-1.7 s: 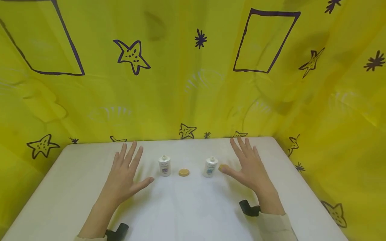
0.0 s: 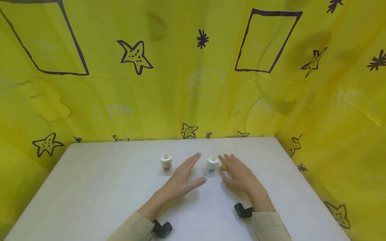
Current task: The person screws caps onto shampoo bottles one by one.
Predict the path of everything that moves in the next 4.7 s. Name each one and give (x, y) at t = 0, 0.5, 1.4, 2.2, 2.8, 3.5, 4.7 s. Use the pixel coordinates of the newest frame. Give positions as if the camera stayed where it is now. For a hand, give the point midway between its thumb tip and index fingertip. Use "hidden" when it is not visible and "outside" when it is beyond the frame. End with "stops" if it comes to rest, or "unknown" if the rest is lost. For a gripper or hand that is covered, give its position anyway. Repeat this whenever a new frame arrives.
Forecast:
white shampoo bottle with blue label: (212, 167) (212, 167) (213, 167) (206, 176) (203, 177) (202, 176) (200, 175)
golden yellow bottle cap: (224, 168) (224, 169) (225, 171) (215, 163) (210, 167) (209, 167) (206, 167)
left hand: (206, 166) (212, 163) (218, 168) (211, 176) (209, 177) (208, 176) (206, 175)
right hand: (224, 167) (225, 172) (229, 170) (217, 164) (214, 170) stops

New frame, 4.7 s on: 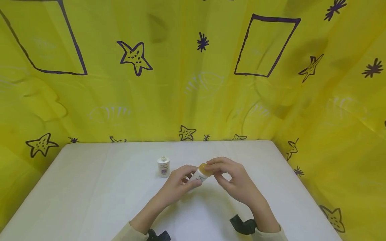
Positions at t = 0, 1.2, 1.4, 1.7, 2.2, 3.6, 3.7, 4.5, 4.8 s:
white shampoo bottle with blue label: (198, 178) (199, 179) (199, 179) (200, 180) (200, 181) (200, 184) (201, 191) (201, 184) (200, 184)
golden yellow bottle cap: (205, 169) (206, 171) (207, 171) (208, 173) (210, 175) (210, 176) (211, 180) stops
left hand: (205, 177) (206, 179) (207, 179) (208, 181) (209, 182) (208, 183) stops
right hand: (213, 173) (213, 177) (213, 176) (212, 178) (213, 179) (213, 179) (213, 183) (212, 184) (211, 179)

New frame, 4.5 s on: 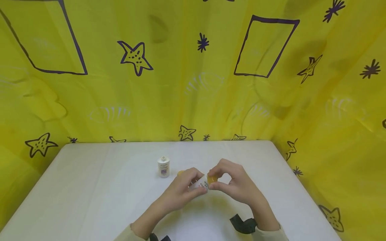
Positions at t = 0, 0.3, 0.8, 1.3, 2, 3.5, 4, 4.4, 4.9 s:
white shampoo bottle with blue label: (201, 184) (200, 184) (202, 181) (209, 172) (217, 169) hidden (218, 167) stops
golden yellow bottle cap: (212, 179) (212, 177) (213, 174) (212, 161) (220, 159) hidden (220, 159) stops
left hand: (209, 187) (208, 186) (208, 182) (214, 168) (222, 165) (158, 153) (154, 158) (162, 165) (167, 169)
right hand: (212, 183) (211, 179) (210, 175) (217, 169) (225, 165) (207, 164) (188, 166) (181, 169) (181, 177)

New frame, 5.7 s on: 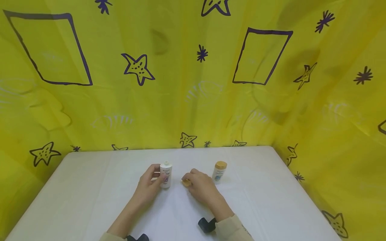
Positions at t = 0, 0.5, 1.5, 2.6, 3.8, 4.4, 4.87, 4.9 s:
white shampoo bottle with purple label: (166, 175) (167, 175) (175, 184) stops
golden yellow bottle cap: (186, 182) (183, 185) (184, 170) (183, 173) (183, 172) (185, 176) (183, 173) (183, 173)
left hand: (168, 172) (169, 172) (180, 181) stops
right hand: (189, 184) (184, 187) (189, 172) (187, 175) stops

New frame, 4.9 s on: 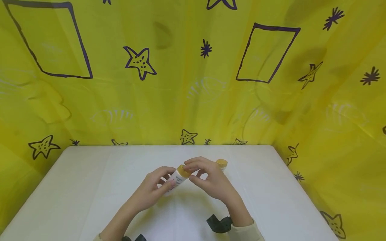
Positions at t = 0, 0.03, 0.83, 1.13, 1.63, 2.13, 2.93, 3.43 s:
white shampoo bottle with purple label: (176, 179) (176, 179) (176, 181) (175, 180) (175, 196) (175, 193) (176, 184) (167, 176)
golden yellow bottle cap: (184, 171) (184, 171) (183, 172) (183, 170) (186, 182) (186, 181) (183, 173) (170, 166)
left hand: (180, 179) (180, 178) (180, 179) (180, 178) (181, 190) (182, 189) (181, 184) (172, 175)
right hand: (189, 175) (189, 175) (190, 176) (190, 176) (188, 185) (187, 183) (184, 175) (180, 169)

